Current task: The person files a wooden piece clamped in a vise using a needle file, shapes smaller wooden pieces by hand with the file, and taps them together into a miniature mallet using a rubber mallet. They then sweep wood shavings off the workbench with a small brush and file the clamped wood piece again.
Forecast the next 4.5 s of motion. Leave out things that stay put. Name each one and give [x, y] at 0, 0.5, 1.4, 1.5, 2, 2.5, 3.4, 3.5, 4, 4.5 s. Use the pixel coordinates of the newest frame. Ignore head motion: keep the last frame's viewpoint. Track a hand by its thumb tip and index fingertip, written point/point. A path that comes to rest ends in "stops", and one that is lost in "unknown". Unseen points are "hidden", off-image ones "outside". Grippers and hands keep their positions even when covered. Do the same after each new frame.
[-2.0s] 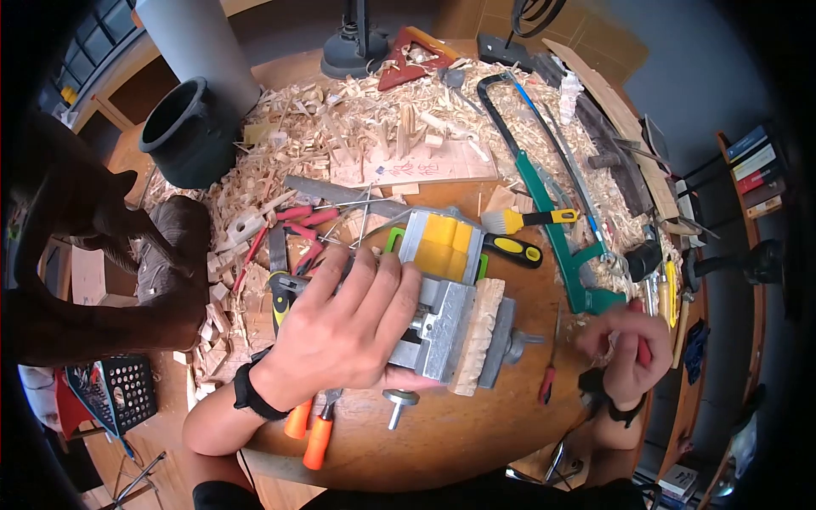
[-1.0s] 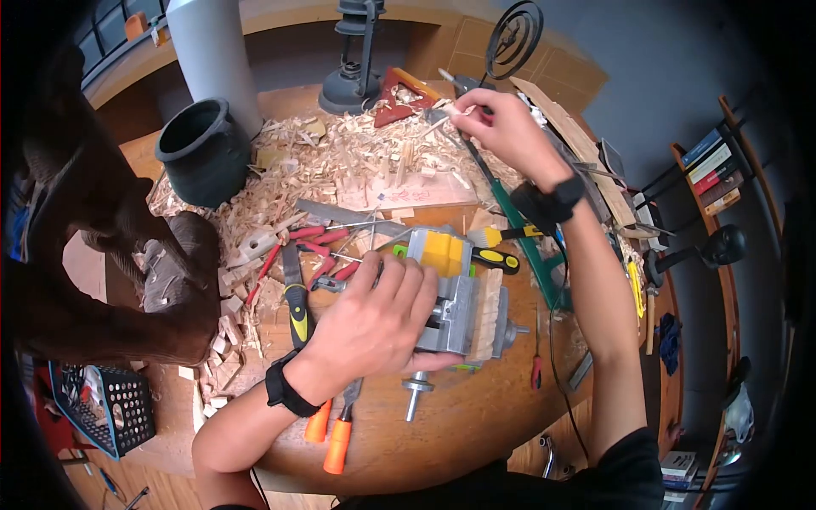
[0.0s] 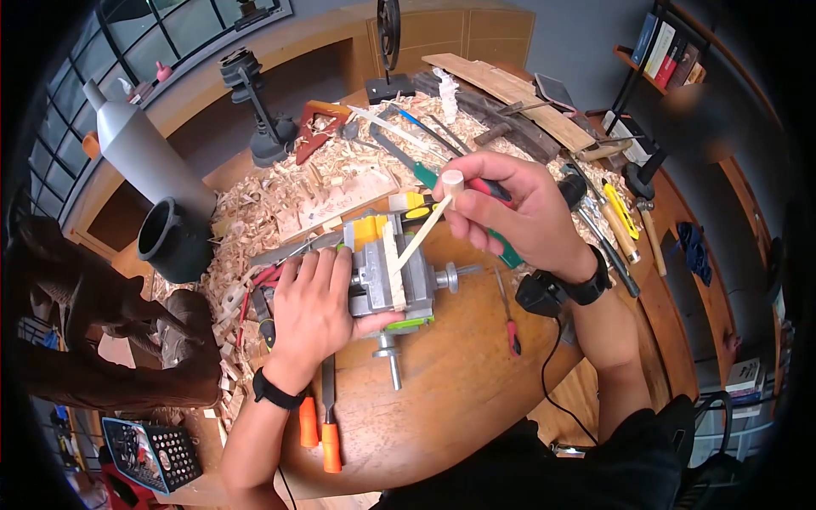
red-handled needle file: [440, 158] [446, 153] [361, 250] [371, 262] [462, 397] [463, 420] [447, 420] [445, 418] [444, 414] [450, 409]
small cylindrical wooden mallet head: [453, 185] [476, 172] [372, 298] [366, 317] [403, 424] [410, 425] [405, 418] [400, 418] [376, 416] [345, 412]
thin wooden stick handle: [422, 235] [415, 194] [356, 315] [352, 331] [391, 429] hidden hidden hidden hidden hidden
gray and green vise with wood piece: [385, 274] [398, 262] [342, 290] stops
left hand: [397, 315]/[341, 257] [413, 300]/[353, 247] [331, 339]/[321, 322] [329, 349]/[321, 335] [382, 450]/[381, 430] [407, 445]/[398, 411] [398, 428]/[398, 402] [393, 427]/[396, 399] [384, 421]/[393, 398] [367, 411]/[366, 397]
right hand: [452, 200]/[436, 184] [473, 182]/[450, 176] [380, 309]/[371, 284] [386, 323]/[374, 300] [492, 405]/[466, 392] [496, 413]/[471, 411] [475, 421]/[460, 422] [471, 421]/[455, 420] [474, 422]/[441, 415] [468, 418]/[448, 415]

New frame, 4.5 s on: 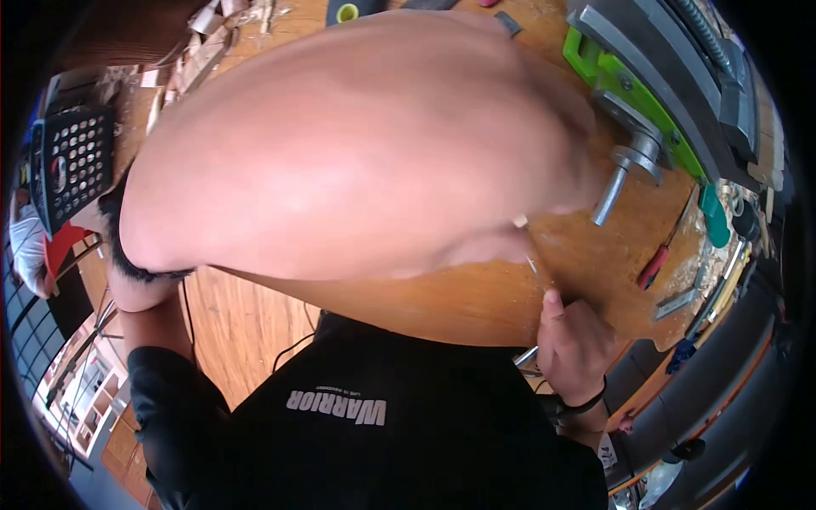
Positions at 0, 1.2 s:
small cylindrical wooden mallet head: [520, 221] [507, 233]
left hand: [528, 235]/[550, 202] [474, 250]/[515, 207]

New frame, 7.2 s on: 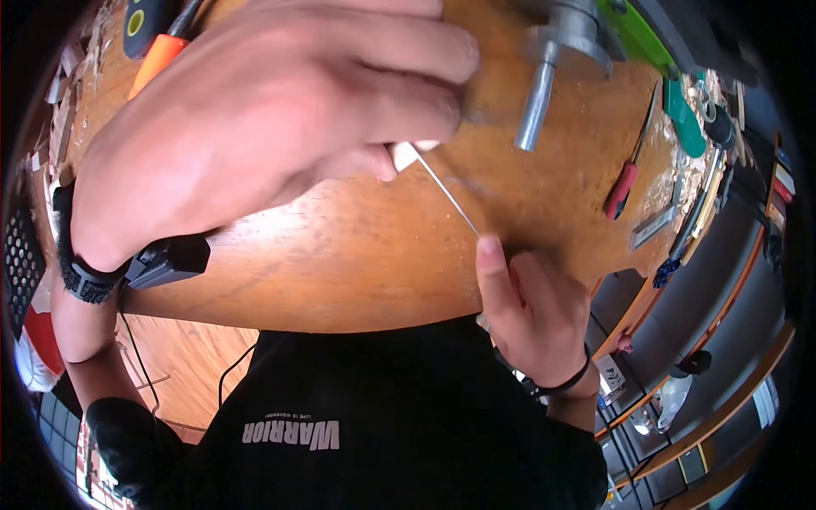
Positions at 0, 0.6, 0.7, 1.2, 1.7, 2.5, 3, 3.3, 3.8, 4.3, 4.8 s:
red-handled needle file: [464, 217] [464, 220] [448, 198] [462, 216] [470, 226] [462, 214] [450, 199] [445, 193] [506, 253] [565, 247] [569, 246]
small cylindrical wooden mallet head: hidden [411, 152] [409, 152] [411, 155] [411, 155] [408, 157] [410, 155] [411, 154] [413, 152] [461, 180] [554, 96]
thin wooden stick handle: hidden hidden hidden hidden hidden hidden hidden hidden hidden [430, 140] outside
right hand: [490, 274]/[461, 237] [485, 273]/[461, 234] [481, 268]/[453, 228] [489, 271]/[462, 232] [489, 277]/[462, 243] [487, 266]/[456, 229] [482, 260]/[451, 222] [483, 255]/[444, 219] [514, 290]/[512, 256] [535, 297]/[550, 264] [551, 295]/[571, 261]

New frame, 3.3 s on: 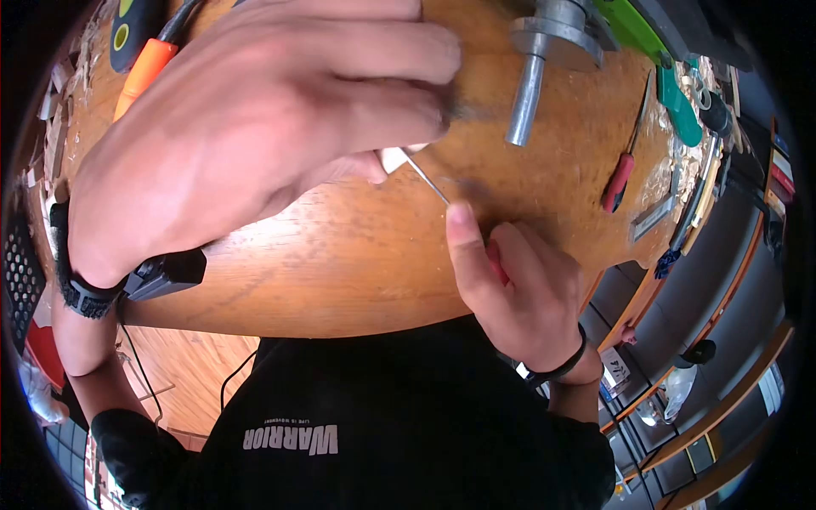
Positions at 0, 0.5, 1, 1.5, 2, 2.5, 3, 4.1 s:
red-handled needle file: [439, 193] [503, 250] [563, 242] [568, 241] [567, 228] [548, 252] [449, 262] [459, 260]
small cylindrical wooden mallet head: [401, 154] [402, 152] [449, 180] [511, 76] hidden [416, 153] hidden hidden
thin wooden stick handle: hidden hidden [415, 139] outside hidden hidden hidden hidden
right hand: [480, 254]/[438, 218] [513, 287]/[509, 254] [535, 294]/[548, 260] [551, 292]/[570, 256] [556, 283]/[576, 242] [538, 299]/[558, 261] [508, 300]/[466, 277] [503, 293]/[460, 276]

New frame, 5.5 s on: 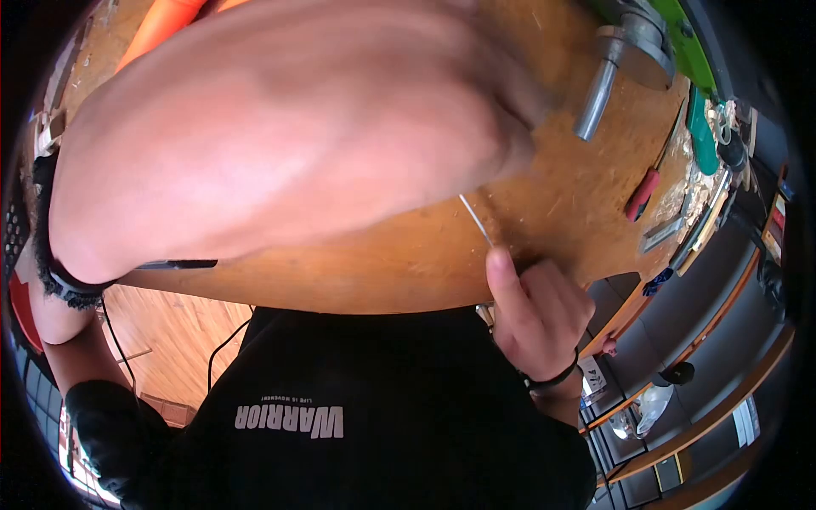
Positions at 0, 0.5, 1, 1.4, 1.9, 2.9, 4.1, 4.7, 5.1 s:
red-handled needle file: [483, 232] [468, 215] [475, 234] [468, 236] [454, 226] [460, 238] [463, 229] [451, 222] [457, 226]
small cylindrical wooden mallet head: hidden hidden [440, 190] [446, 185] [450, 183] [461, 184] [445, 182] stops
right hand: [498, 276]/[475, 247] [494, 261]/[467, 229] [498, 284]/[477, 252] [514, 280]/[487, 250] [491, 269]/[472, 244] [495, 283]/[486, 255] [490, 262]/[473, 232] [483, 264]/[473, 233] [487, 265]/[473, 241]

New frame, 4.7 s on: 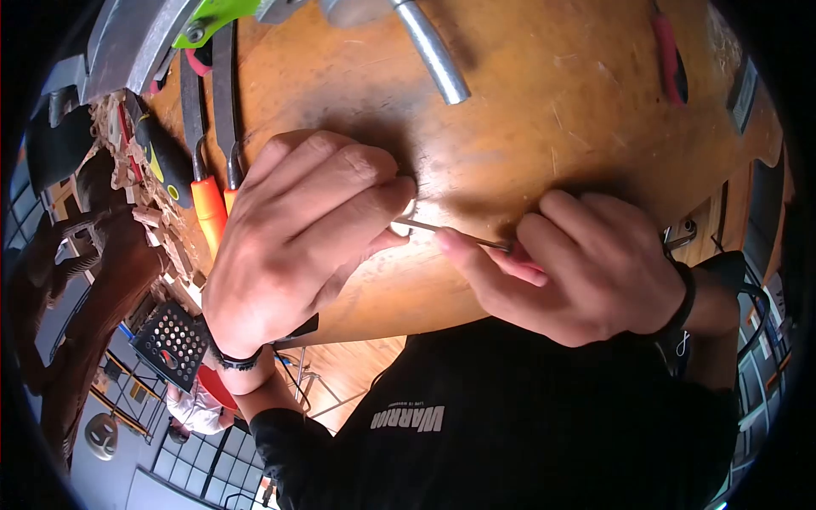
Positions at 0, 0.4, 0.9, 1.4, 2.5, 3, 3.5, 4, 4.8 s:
red-handled needle file: [453, 235] [458, 235] [470, 242] [476, 242] [565, 252] [624, 216] [629, 216] [630, 210] [628, 193]
small cylindrical wooden mallet head: [403, 219] [403, 219] [403, 219] [403, 219] [394, 220] [305, 215] [196, 213] [130, 242] [47, 299]
right hand: [523, 251]/[465, 239] [524, 251]/[468, 245] [535, 263]/[481, 250] [549, 262]/[491, 251] [584, 267]/[558, 260] [614, 267]/[621, 228] [616, 266]/[626, 225] [618, 263]/[626, 221] [626, 253]/[631, 214]

